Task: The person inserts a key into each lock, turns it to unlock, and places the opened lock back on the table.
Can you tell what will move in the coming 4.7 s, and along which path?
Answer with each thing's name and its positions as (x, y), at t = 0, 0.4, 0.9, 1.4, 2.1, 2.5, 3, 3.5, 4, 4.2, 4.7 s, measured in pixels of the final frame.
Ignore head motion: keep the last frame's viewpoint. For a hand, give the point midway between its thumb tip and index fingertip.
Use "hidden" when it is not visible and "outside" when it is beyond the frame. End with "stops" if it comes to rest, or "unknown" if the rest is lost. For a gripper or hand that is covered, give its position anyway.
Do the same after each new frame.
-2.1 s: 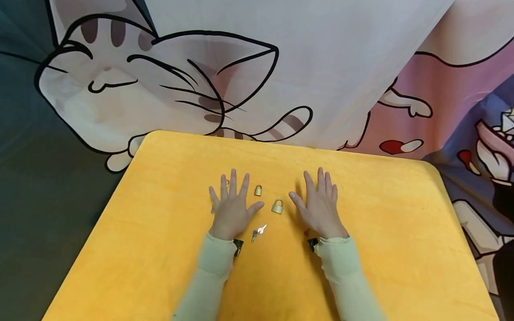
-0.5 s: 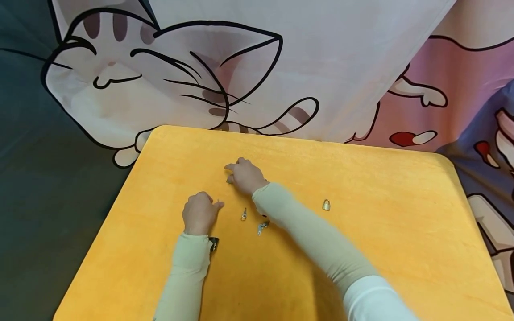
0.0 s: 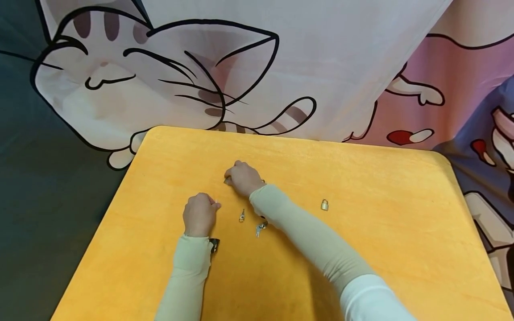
small brass padlock: (226, 182) (229, 183) (232, 181) (254, 171) (283, 175) (283, 178) stops
small silver key: (217, 201) (218, 200) (219, 192) (233, 182) (267, 176) (275, 177) (277, 178) (277, 179) (279, 181) (278, 181) (281, 184)
left hand: (217, 208) (215, 206) (215, 195) (230, 181) (263, 175) (272, 176) (273, 178) (275, 179) (276, 181) (275, 181) (281, 190)
right hand: (224, 180) (228, 184) (230, 182) (252, 171) (281, 173) (283, 177) (283, 179) stops

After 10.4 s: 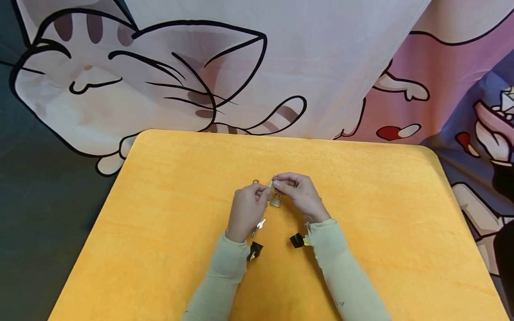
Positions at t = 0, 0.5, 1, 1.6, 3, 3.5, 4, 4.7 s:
small brass padlock: (273, 183) (262, 170) (238, 161) (221, 167) stops
small silver key: (270, 189) (260, 178) (236, 168) (219, 173) stops
silver key with ring: hidden hidden (238, 216) (238, 216) (238, 216) (240, 215) (238, 212) (244, 193)
left hand: (270, 192) (252, 187) (227, 188) (216, 194) (238, 221) (240, 224) (236, 217) (243, 199)
right hand: (273, 181) (262, 169) (236, 161) (219, 168) (254, 177) (254, 189) (249, 192) (256, 176)

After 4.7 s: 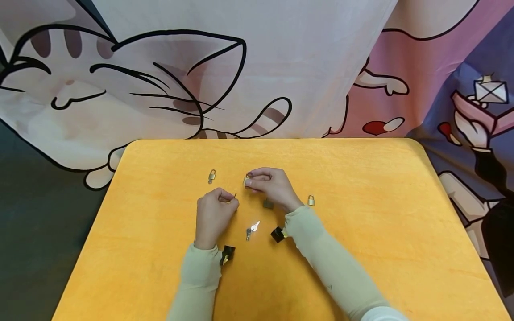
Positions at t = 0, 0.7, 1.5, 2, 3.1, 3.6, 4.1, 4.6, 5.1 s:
medium brass padlock: (247, 180) (252, 181) (257, 183) stops
silver key with ring: (234, 196) (246, 190) (250, 191) stops
left hand: (233, 202) (245, 192) (247, 194) (250, 195) (251, 194) (252, 196) stops
right hand: (245, 179) (251, 179) (255, 182) stops

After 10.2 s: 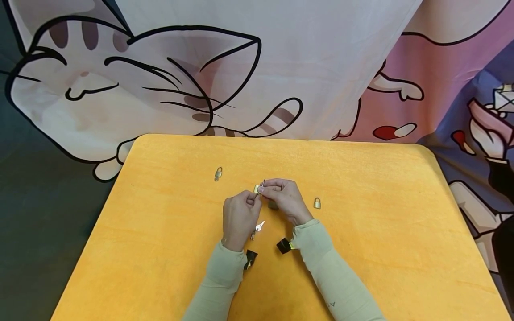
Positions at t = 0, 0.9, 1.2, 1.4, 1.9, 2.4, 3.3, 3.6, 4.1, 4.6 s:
medium brass padlock: (258, 188) (254, 188) (250, 182) (246, 177) (237, 178) stops
silver key with ring: hidden hidden (249, 190) (247, 186) (238, 186) stops
left hand: (257, 200) (255, 199) (249, 196) (242, 196) (237, 199) (238, 200) (254, 217) (258, 222) (258, 231) (255, 232)
right hand: (258, 188) (255, 185) (249, 180) (245, 175) (235, 177) (237, 176) (254, 173) (265, 179) (279, 195) (281, 201)

